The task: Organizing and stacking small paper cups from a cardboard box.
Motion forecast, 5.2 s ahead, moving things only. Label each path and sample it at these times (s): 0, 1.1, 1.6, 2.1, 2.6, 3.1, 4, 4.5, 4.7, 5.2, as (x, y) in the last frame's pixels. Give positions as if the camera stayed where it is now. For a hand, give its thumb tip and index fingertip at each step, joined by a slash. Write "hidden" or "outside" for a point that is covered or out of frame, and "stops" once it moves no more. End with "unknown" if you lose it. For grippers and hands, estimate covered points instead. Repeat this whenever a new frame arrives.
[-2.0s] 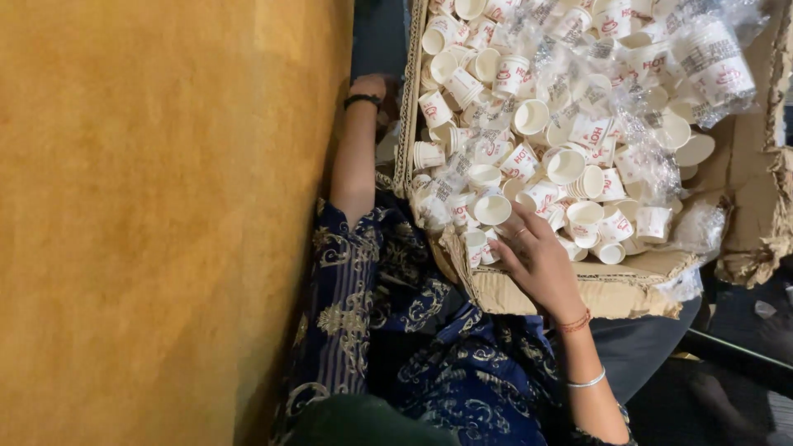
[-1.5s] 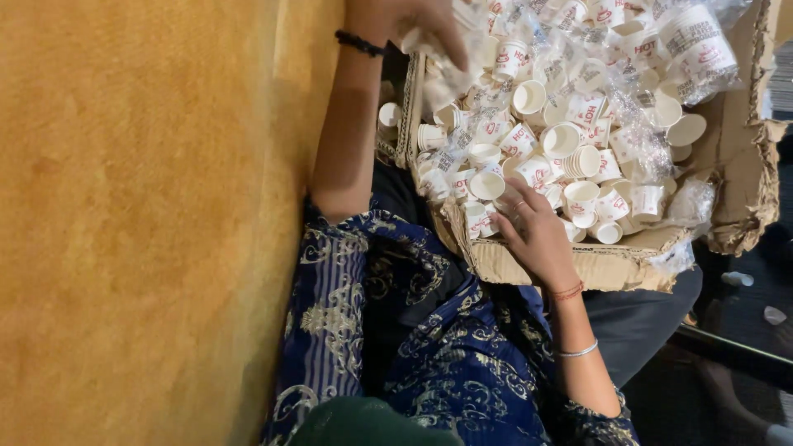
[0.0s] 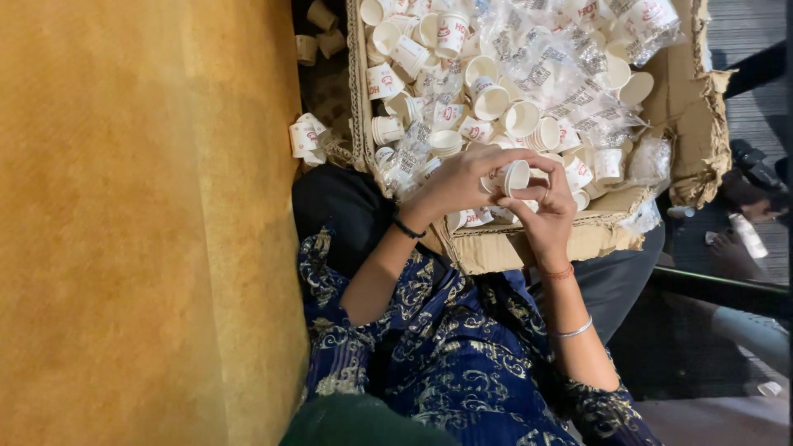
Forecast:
stack of white paper cups: (508, 178) (501, 170) (490, 178) (495, 179) (498, 180) (494, 183) (493, 182) (493, 187) (497, 183) (505, 184)
left hand: (513, 205)/(530, 148) (511, 193)/(505, 149) (510, 200)/(512, 155) (513, 204)/(501, 171) (515, 213)/(531, 150) (514, 206)/(511, 161) (510, 213)/(516, 164) stops
right hand: (500, 202)/(509, 192) (571, 187)/(590, 193) (535, 165)/(543, 144) (544, 150)/(555, 147) (542, 200)/(543, 189) (554, 200)/(562, 192) (552, 204)/(564, 194) (533, 208)/(548, 195) (531, 213)/(539, 195) (540, 212)/(550, 194)

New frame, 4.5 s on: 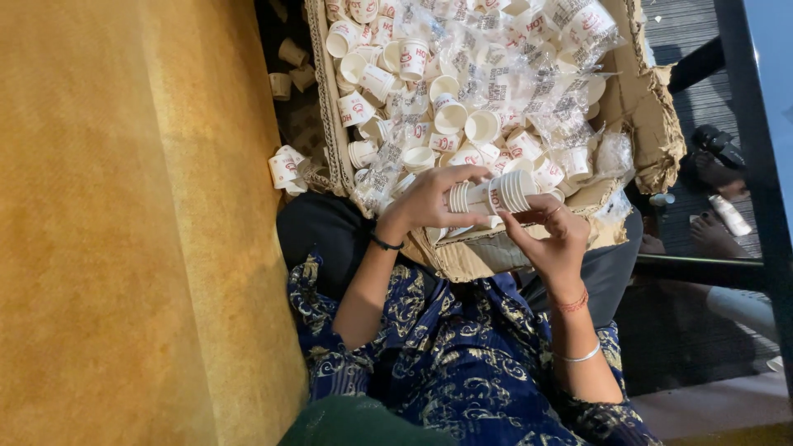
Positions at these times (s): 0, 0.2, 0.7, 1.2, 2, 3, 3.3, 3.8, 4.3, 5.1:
stack of white paper cups: (465, 198) (468, 194) (476, 194) (478, 196) (478, 193) (451, 173) (454, 178) (455, 179) (467, 189) (468, 189)
left hand: (483, 222)/(488, 176) (481, 219)/(486, 174) (481, 218)/(484, 177) (481, 220)/(495, 176) (479, 212)/(498, 168) (469, 203)/(467, 150) (467, 201)/(466, 154) (468, 203)/(470, 156) (477, 209)/(487, 157) (477, 210)/(486, 163)
right hand: (505, 215)/(517, 200) (504, 219)/(510, 201) (512, 218)/(520, 199) (521, 217)/(530, 193) (531, 216)/(548, 183) (450, 232)/(464, 195) (443, 225)/(446, 200) (440, 216)/(440, 182) (503, 194)/(516, 148) (546, 196)/(548, 159)

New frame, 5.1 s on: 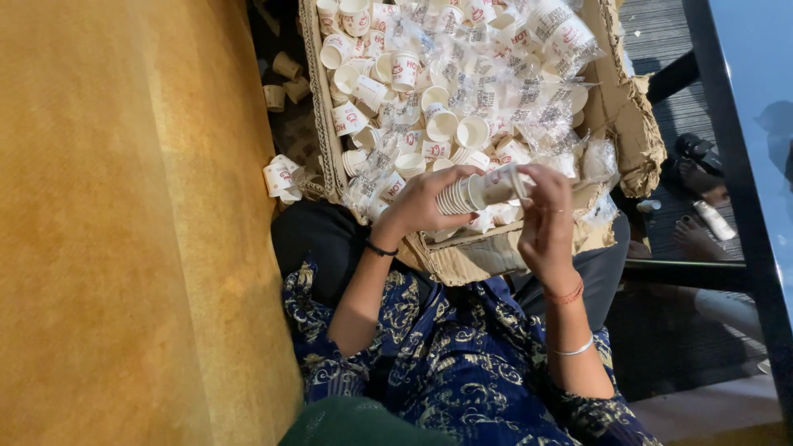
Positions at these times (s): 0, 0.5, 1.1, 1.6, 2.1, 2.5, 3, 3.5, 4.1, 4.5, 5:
stack of white paper cups: (461, 196) (463, 199) (463, 201) (458, 185) (456, 183) (463, 194) (469, 202) (475, 210) (477, 210) (476, 209) (470, 201)
few nested paper cups: hidden hidden hidden hidden (498, 188) (513, 182) (497, 200) (495, 210) (502, 210) (503, 210) (527, 193)
left hand: (470, 216)/(478, 171) (468, 222)/(488, 172) (474, 229)/(487, 163) (472, 207)/(473, 155) (471, 207)/(470, 153) (476, 216)/(487, 164) (469, 223)/(485, 180) (470, 232)/(494, 178) (468, 229)/(496, 180) (468, 230)/(495, 185) (471, 225)/(491, 168)
right hand: (536, 202)/(537, 166) (494, 214)/(523, 168) (483, 220)/(500, 177) (454, 238)/(470, 203) (483, 200)/(500, 179) (507, 202)/(516, 190) (493, 221)/(509, 173) (492, 229)/(500, 191) (496, 233)/(507, 188) (499, 236)/(519, 192) (519, 210)/(538, 175)

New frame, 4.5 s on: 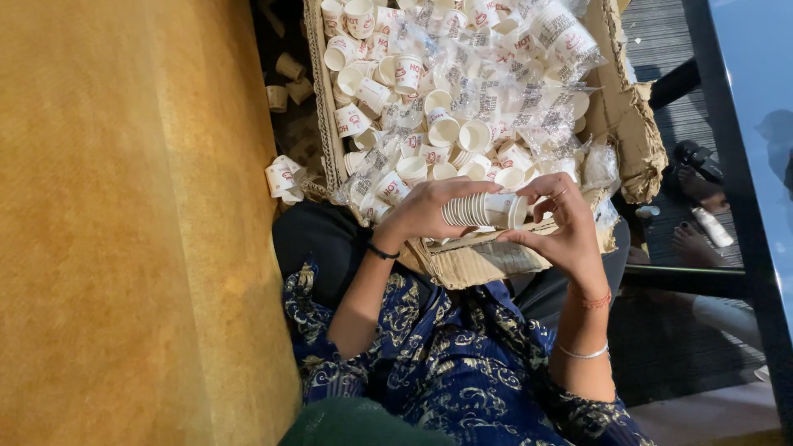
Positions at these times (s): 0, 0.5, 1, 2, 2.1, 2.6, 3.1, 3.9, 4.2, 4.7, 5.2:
stack of white paper cups: (478, 209) (473, 202) (474, 192) (446, 160) (448, 161) (469, 180) (470, 190) (460, 171) (463, 173) (487, 204) (495, 205)
few nested paper cups: (506, 211) (530, 194) hidden hidden hidden hidden hidden hidden hidden hidden hidden
white paper cup with red print: hidden hidden hidden (447, 214) (472, 194) (485, 220) (508, 177) hidden hidden hidden hidden
left hand: (470, 230)/(498, 186) (473, 226)/(493, 168) (473, 220)/(484, 159) (460, 176)/(439, 123) (462, 178)/(443, 124) (473, 205)/(479, 151) (472, 215)/(484, 162) (470, 195)/(460, 140) (471, 196)/(464, 143) (472, 225)/(495, 178) (472, 225)/(493, 178)
right hand: (501, 237)/(522, 194) (522, 211)/(541, 177) (493, 210)/(501, 177) (450, 236)/(451, 210) (469, 214)/(478, 186) (491, 241)/(495, 200) (522, 188)/(518, 162) (464, 203)/(470, 195) (502, 188)/(502, 181) (563, 200)/(563, 188) (571, 196)/(569, 181)

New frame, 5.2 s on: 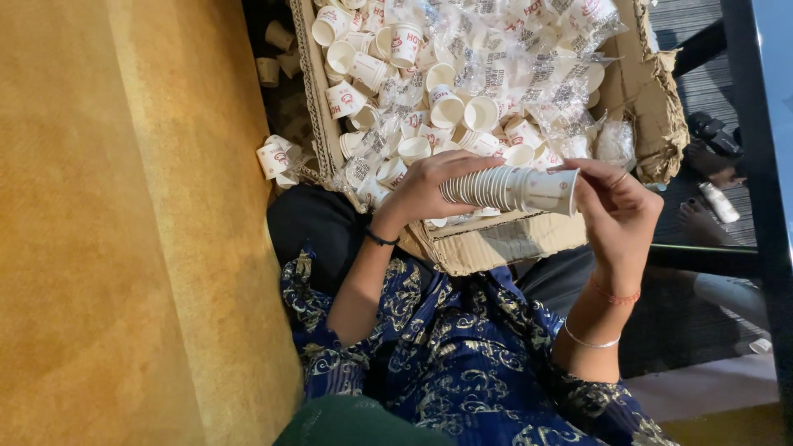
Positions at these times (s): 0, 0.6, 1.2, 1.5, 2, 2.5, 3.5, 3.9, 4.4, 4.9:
stack of white paper cups: (498, 188) (505, 215) (613, 204) (619, 205) (639, 208) (602, 211) (567, 245) (577, 278) (563, 270) (562, 242)
clear printed plastic sleeve: hidden hidden hidden hidden (573, 110) (562, 144) (528, 171) (521, 217) (533, 220) (554, 177)
left hand: (474, 209)/(497, 159) (491, 228)/(531, 197) (574, 104)/(597, 73) (600, 38)/(647, 9) (547, 121)/(553, 127) (525, 181)/(520, 180) (536, 230)/(544, 220) (532, 245)/(533, 241) (539, 239)/(537, 236) (521, 221)/(530, 211)
right hand: (580, 178)/(578, 162) (525, 209)/(517, 167) (648, 217)/(623, 179) (652, 222)/(640, 187) (685, 224)/(664, 188) (647, 224)/(613, 189) (571, 255)/(566, 214) (603, 285)/(565, 242) (589, 272)/(550, 238) (571, 264)/(570, 233)

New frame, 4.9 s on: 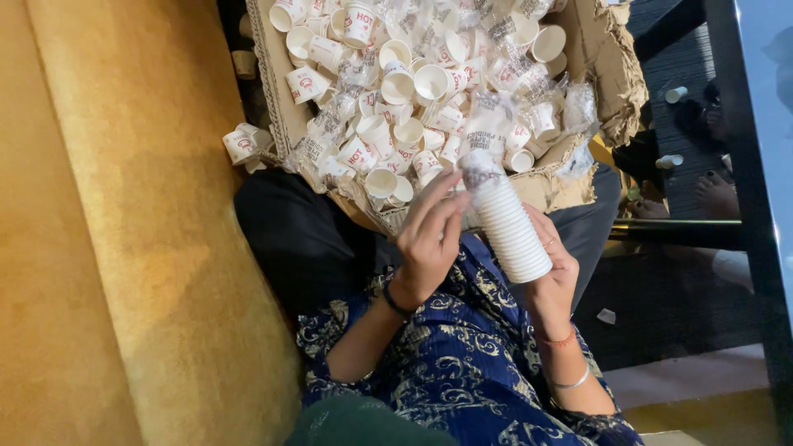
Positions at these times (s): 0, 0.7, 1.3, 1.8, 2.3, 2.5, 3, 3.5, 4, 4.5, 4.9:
stack of white paper cups: (508, 223) (495, 204) (487, 182) (490, 173) (489, 174) (504, 187) (764, 192) outside outside outside hidden
clear printed plastic sleeve: (483, 155) (495, 204) (496, 191) (490, 177) (489, 176) (504, 187) (760, 191) outside outside outside hidden
left hand: (457, 203)/(461, 191) (519, 256)/(507, 253) (507, 232)/(506, 218) (482, 209)/(504, 179) (476, 214)/(496, 195) (483, 220)/(500, 207) (495, 224)/(483, 181) (469, 220)/(458, 178) (470, 223)/(461, 182) (488, 222)/(489, 200) (461, 195)/(458, 158)
right hand: (517, 245)/(516, 214) (506, 230)/(563, 189) (519, 224)/(542, 209) (508, 235)/(510, 227) (509, 232)/(518, 227) (516, 233)/(530, 193) (657, 221)/(783, 217) (781, 190)/outside outside (781, 141)/outside (598, 99)/(637, 64)

